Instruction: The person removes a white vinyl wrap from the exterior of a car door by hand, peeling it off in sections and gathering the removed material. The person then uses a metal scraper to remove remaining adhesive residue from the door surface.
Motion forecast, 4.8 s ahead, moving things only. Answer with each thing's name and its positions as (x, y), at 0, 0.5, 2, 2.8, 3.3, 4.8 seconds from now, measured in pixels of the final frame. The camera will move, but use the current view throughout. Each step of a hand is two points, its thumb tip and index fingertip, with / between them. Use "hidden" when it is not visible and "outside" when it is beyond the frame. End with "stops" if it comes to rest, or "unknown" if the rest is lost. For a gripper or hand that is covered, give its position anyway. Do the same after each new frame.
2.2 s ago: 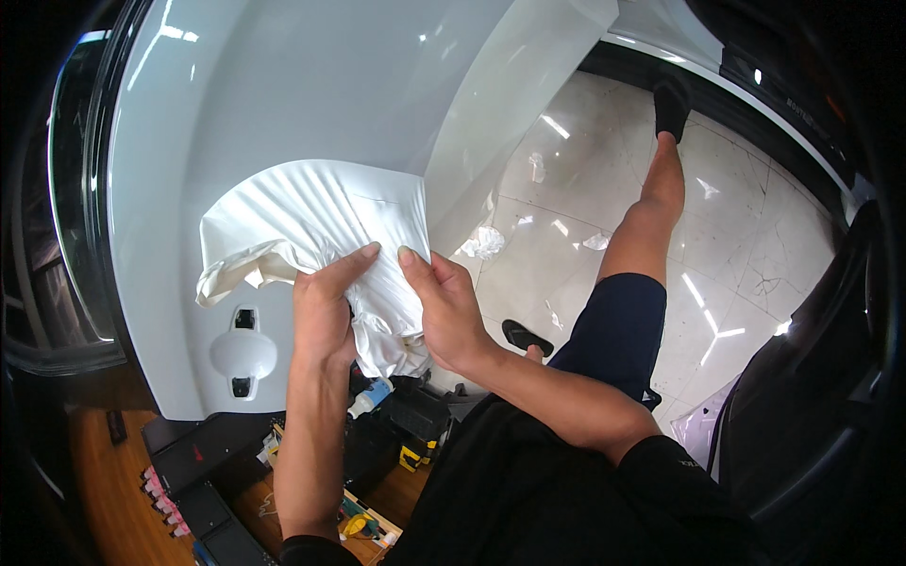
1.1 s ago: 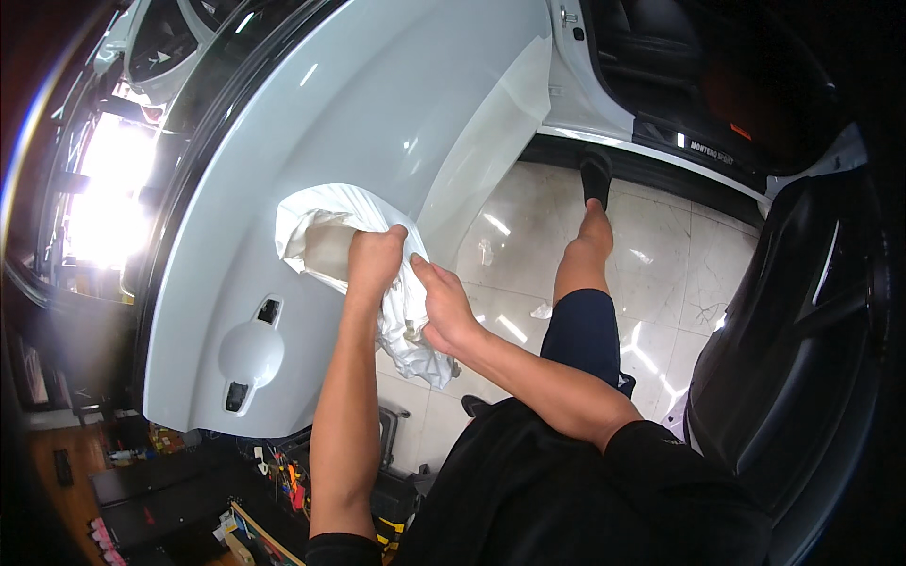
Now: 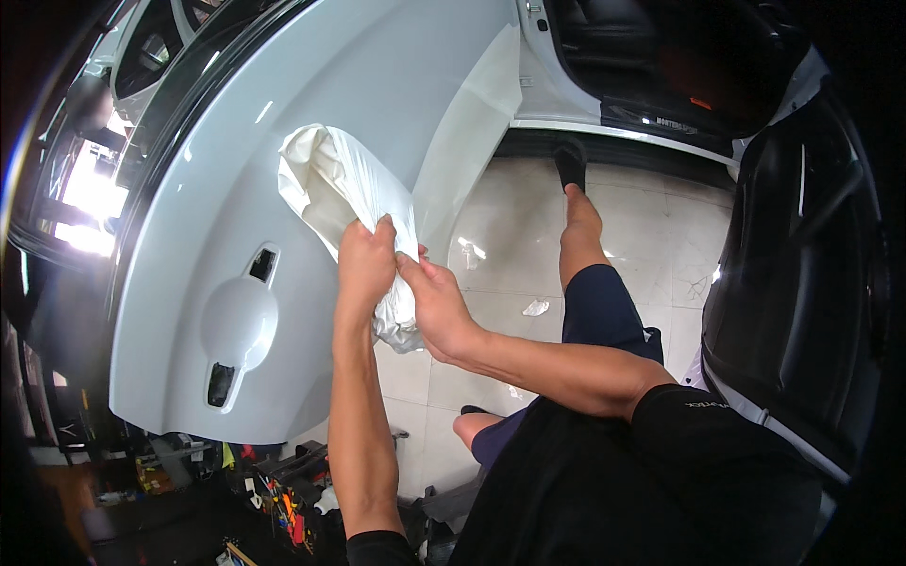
white vinyl wrap piece: (357, 198) (355, 210) (368, 190) (388, 202) (401, 222) (441, 217)
left hand: (388, 218)/(400, 236) (380, 239)/(399, 247) (402, 194)/(433, 201) (402, 205)/(412, 198) (428, 232)/(440, 230) (464, 265)/(462, 257)
right hand: (402, 258)/(381, 258) (401, 282)/(385, 282) (420, 220)/(433, 232) (440, 253)/(450, 268) (464, 273)/(470, 280) (487, 302)/(483, 299)

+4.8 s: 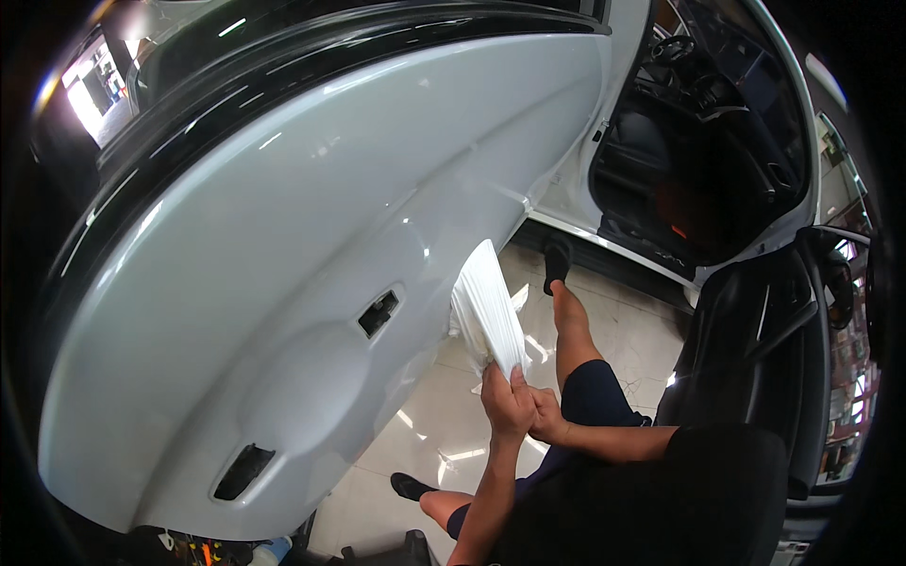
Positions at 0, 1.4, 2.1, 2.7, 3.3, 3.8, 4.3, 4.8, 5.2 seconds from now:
white vinyl wrap piece: (486, 308) (474, 320) (482, 334) (476, 353) (473, 364) (473, 364) (454, 374) (428, 366) (433, 365)
left hand: (515, 368)/(508, 357) (495, 380)/(501, 364) (508, 406)/(501, 390) (500, 432)/(490, 414) (501, 442)/(492, 427) (495, 450)/(484, 433) (474, 458)/(458, 436) (452, 445)/(423, 429) (467, 425)/(438, 397)
right hand: (515, 402)/(507, 397) (476, 320)/(494, 307) (501, 346)/(497, 324) (498, 381)/(492, 357) (500, 395)/(492, 377) (493, 401)/(487, 385) (478, 410)/(472, 394) (464, 413)/(456, 398) (436, 380)/(437, 365)

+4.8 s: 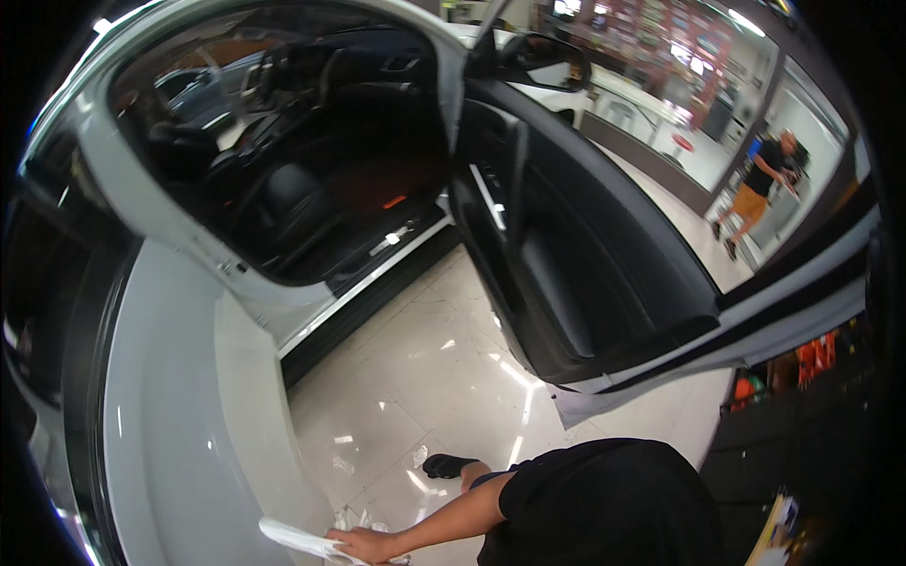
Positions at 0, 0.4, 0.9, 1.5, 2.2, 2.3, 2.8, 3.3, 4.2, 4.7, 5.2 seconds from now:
white vinyl wrap piece: (300, 539) (303, 555) outside outside outside outside outside outside outside outside outside
left hand: (377, 555)/(353, 562) (367, 539)/(335, 541) (358, 540)/(326, 538) (339, 550)/(324, 540) (357, 562)/(344, 560) (361, 563)/(348, 561) (426, 564)/(410, 562) outside outside outside outside
right hand: (336, 548)/(328, 542) (328, 531)/(319, 522) (322, 530)/(317, 522) (323, 542)/(317, 532) (331, 539)/(328, 531) (334, 538)/(330, 531) (405, 543)/(402, 541) (519, 432)/(522, 435) (519, 450)/(522, 453) stops

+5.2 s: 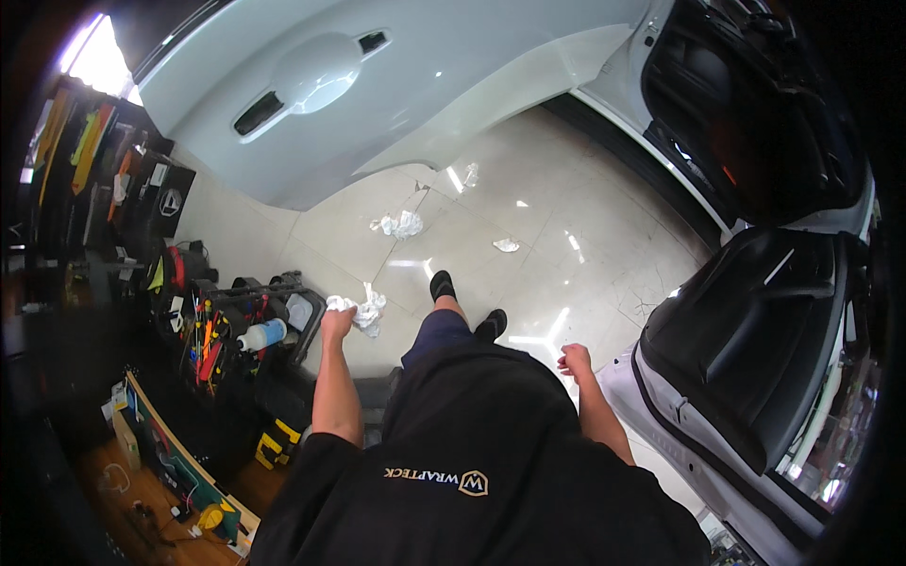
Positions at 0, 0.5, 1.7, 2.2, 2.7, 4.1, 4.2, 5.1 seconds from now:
white vinyl wrap piece: (362, 308) (391, 263) hidden (383, 265) stops
left hand: (356, 308)/(345, 314) (363, 232)/(366, 238) (370, 180)/(374, 183) (370, 182)/(373, 187) (357, 191)/(372, 192) (395, 186)/(405, 185) (392, 185)/(401, 184) (423, 195)/(425, 181)
right hand: (562, 346)/(560, 348) (540, 283)/(539, 286) (529, 233)/(530, 236) (372, 176)/(383, 180) (372, 180)/(376, 183) (409, 189)/(413, 193) (408, 189)/(413, 195) (404, 177)/(418, 188)

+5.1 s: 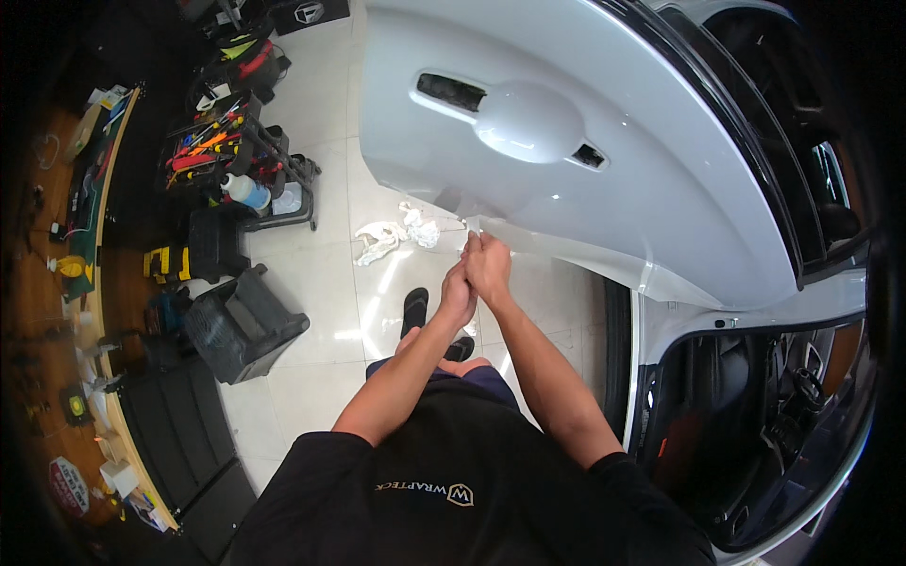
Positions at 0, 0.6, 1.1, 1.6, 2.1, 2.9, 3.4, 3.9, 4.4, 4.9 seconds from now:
long off-white vinyl wrap section: (587, 258) (582, 262) (594, 264) (585, 263) (594, 273) (602, 276) (596, 269) (572, 251) (592, 252) (526, 249)
left hand: (468, 259)/(480, 252) (490, 302)/(500, 288) (466, 252)/(485, 263) (498, 223)/(512, 226) (499, 235)/(502, 243) (505, 258)/(510, 266) (503, 246)/(509, 256) (544, 262)/(548, 263) (562, 258)/(565, 266) (508, 272)/(498, 248)
right hand: (473, 236)/(470, 252) (492, 276)/(489, 292) (500, 276)/(501, 291) (505, 276)/(505, 297) (509, 294)/(513, 304) (519, 318)/(520, 318) outside (229, 153)/(232, 154) (227, 155)/(230, 149) (257, 248)/(261, 244)

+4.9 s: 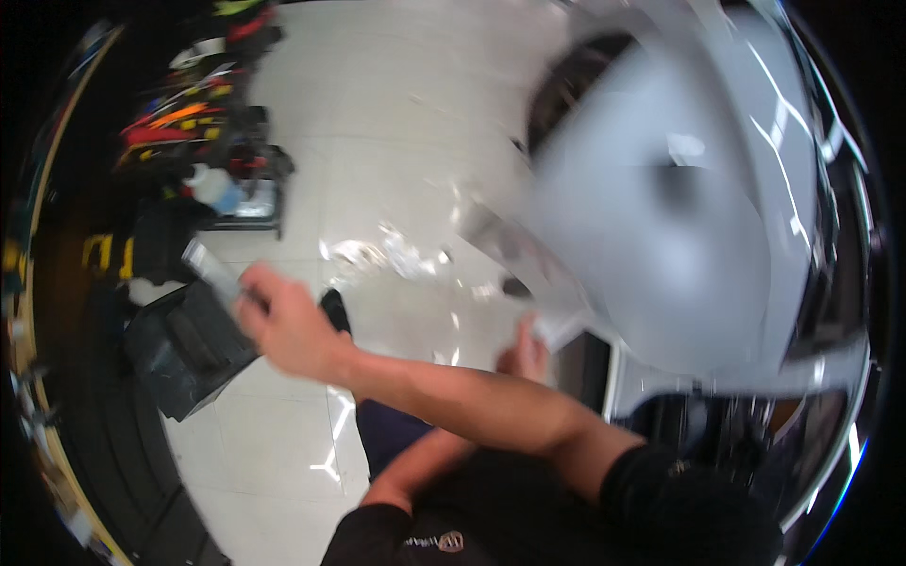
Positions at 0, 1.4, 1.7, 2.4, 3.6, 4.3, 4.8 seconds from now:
long off-white vinyl wrap section: (566, 323) (592, 332) (596, 335) (581, 327) (601, 323) (616, 320) (622, 306)
metal scraper blade tool: (219, 276) (571, 348) (570, 329) (566, 298) (570, 316) (602, 327) (626, 336)
left hand: (541, 343)/(535, 317) (551, 301)/(544, 279) (561, 302)/(559, 286) (565, 302)/(568, 288) (558, 297)/(557, 276) (552, 289)/(548, 274) (545, 280)/(539, 264)
right hand: (244, 303)/(250, 295) (586, 356)/(581, 350) (585, 340)/(583, 338) (581, 310)/(583, 312) (579, 328)/(585, 331) (611, 341)/(614, 339) (627, 347)/(634, 350)

